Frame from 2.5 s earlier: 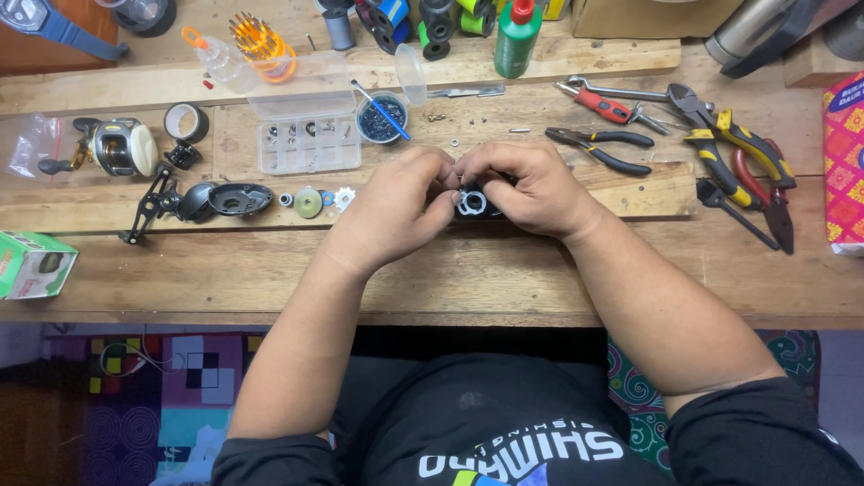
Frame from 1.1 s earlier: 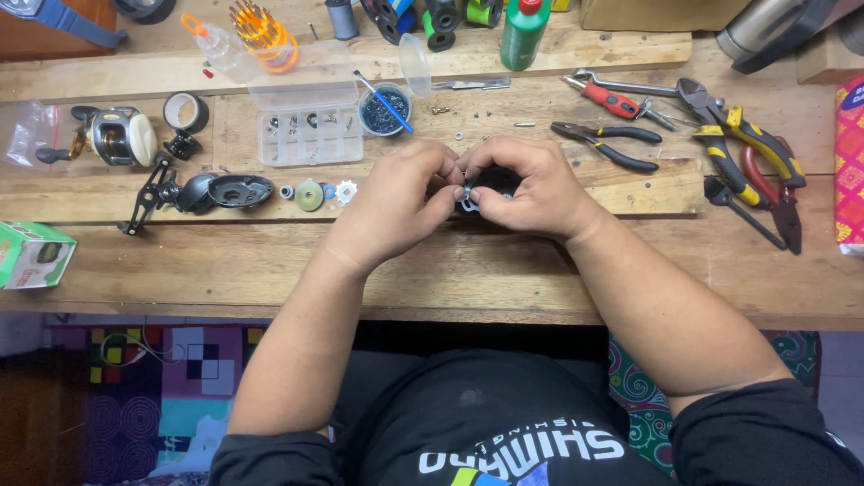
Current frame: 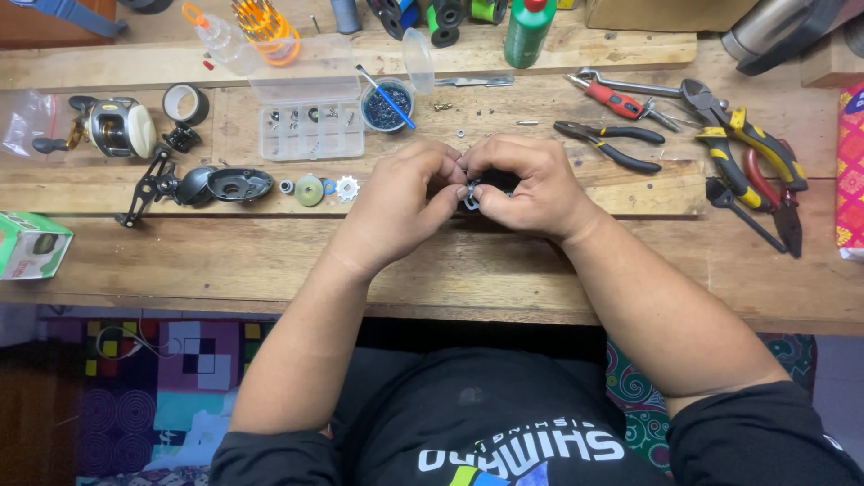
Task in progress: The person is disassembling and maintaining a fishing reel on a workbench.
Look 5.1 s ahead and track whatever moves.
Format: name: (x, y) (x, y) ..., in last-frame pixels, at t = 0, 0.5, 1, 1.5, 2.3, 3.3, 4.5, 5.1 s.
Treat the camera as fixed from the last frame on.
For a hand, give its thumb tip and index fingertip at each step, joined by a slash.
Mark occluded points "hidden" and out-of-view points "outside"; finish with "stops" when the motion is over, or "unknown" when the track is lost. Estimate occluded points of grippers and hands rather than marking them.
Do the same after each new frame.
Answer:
left hand: (459, 191)/(459, 188) (458, 191)/(456, 185) (458, 193)/(460, 186) (459, 195)/(459, 190) (453, 178)/(455, 171) (463, 179)/(447, 171) (457, 193)/(456, 184) (460, 187)/(456, 184)
right hand: (474, 188)/(466, 181) (473, 188)/(465, 180) (474, 188)/(468, 180) (474, 189)/(466, 180) (478, 189)/(472, 157) (474, 190)/(472, 156) (472, 184)/(468, 173) (469, 184)/(467, 177)

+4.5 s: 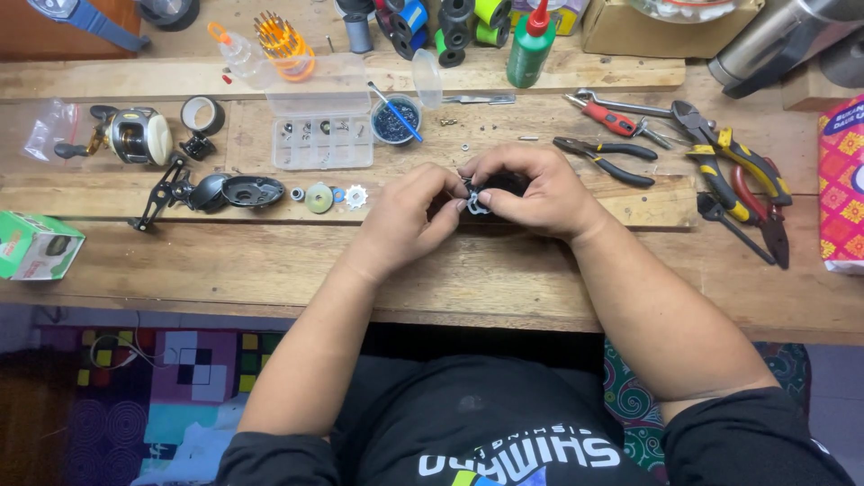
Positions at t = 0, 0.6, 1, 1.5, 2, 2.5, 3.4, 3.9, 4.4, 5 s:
right hand: (477, 194)/(473, 184) (474, 195)/(472, 188) (475, 195)/(473, 188) (474, 196)/(472, 188) (473, 193)/(473, 189) (471, 193)/(471, 187) (479, 210)/(465, 162) (473, 188)/(463, 166) (471, 172)/(463, 170) (470, 178)/(466, 178)

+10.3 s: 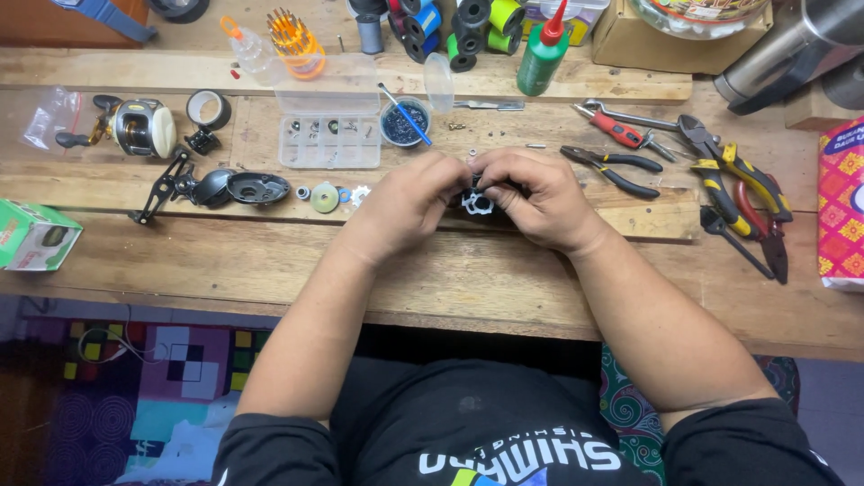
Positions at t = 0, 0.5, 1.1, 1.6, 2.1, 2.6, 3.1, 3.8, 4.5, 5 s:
black fishing reel body: (482, 201) (483, 199) (483, 198) (484, 196) (480, 191) (482, 183) (479, 186) (479, 191) (484, 194) (486, 184)
left hand: (460, 186)/(467, 180) (463, 184)/(473, 176) (466, 184)/(474, 173) (466, 180)/(469, 168) (459, 180)/(459, 173) (482, 205)/(463, 165) (481, 204)/(462, 170) (480, 211)/(462, 172) (467, 191)/(464, 170) (516, 222)/(475, 144)
right hand: (480, 183)/(479, 187) (480, 181)/(479, 188) (482, 178)/(481, 184) (483, 177)/(484, 177) (484, 173)/(486, 169) (483, 169)/(483, 162) (489, 169)/(485, 163) (491, 173)/(491, 170) (490, 174)/(488, 171) (504, 163)/(501, 155)

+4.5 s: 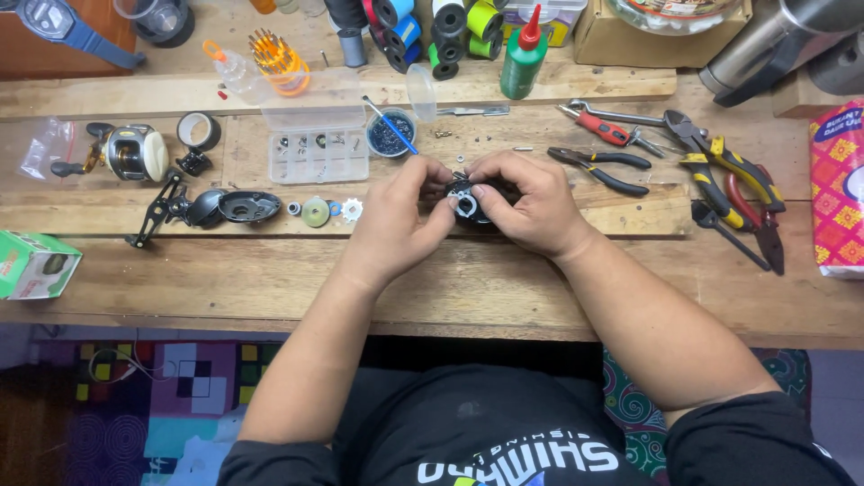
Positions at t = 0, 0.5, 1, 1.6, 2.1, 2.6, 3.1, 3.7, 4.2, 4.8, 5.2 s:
black fishing reel body: (470, 204) (472, 194) (457, 205) (451, 212) (454, 211) (460, 204) (457, 199) (445, 200) (441, 204) stops
metal tweezers: (474, 111) (474, 111) (474, 111) (474, 111) (474, 111) (474, 111) (474, 111) (474, 111) (464, 108) (493, 118) (515, 176)
left hand: (454, 201)/(449, 181) (504, 229)/(457, 155) (458, 234)/(449, 152) (444, 244)/(462, 160) (464, 243)/(455, 159) (469, 241)/(456, 153) (474, 233)/(459, 149) (470, 230)/(453, 151) (457, 237)/(453, 158) stops
right hand: (475, 184)/(473, 181) (489, 172)/(485, 164) (483, 179)/(483, 167) (476, 196)/(474, 181) (477, 197)/(475, 176) (477, 196)/(473, 170) (480, 193)/(480, 172) (519, 151)/(514, 140) (477, 110)/(475, 105) (504, 116)/(509, 107) (525, 167)/(510, 139)

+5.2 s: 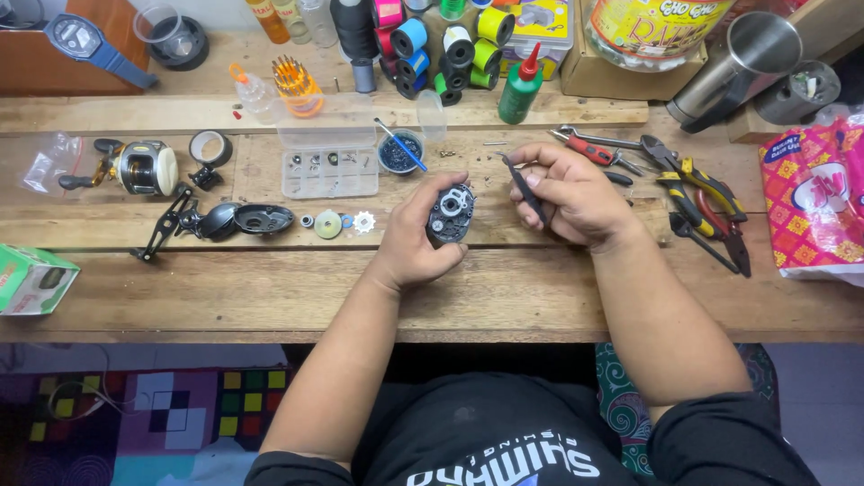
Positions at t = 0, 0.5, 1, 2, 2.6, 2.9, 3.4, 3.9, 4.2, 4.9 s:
metal tweezers: (524, 188) (519, 199) (518, 200) (520, 208) (516, 208) (512, 209) stops
right hand: (525, 183)/(512, 159) (509, 199)/(501, 202) (505, 207)/(493, 201) (504, 220)/(502, 220) (497, 222)/(499, 227) (490, 219)/(493, 225) (488, 221)/(491, 225) (494, 218)/(497, 222) stops

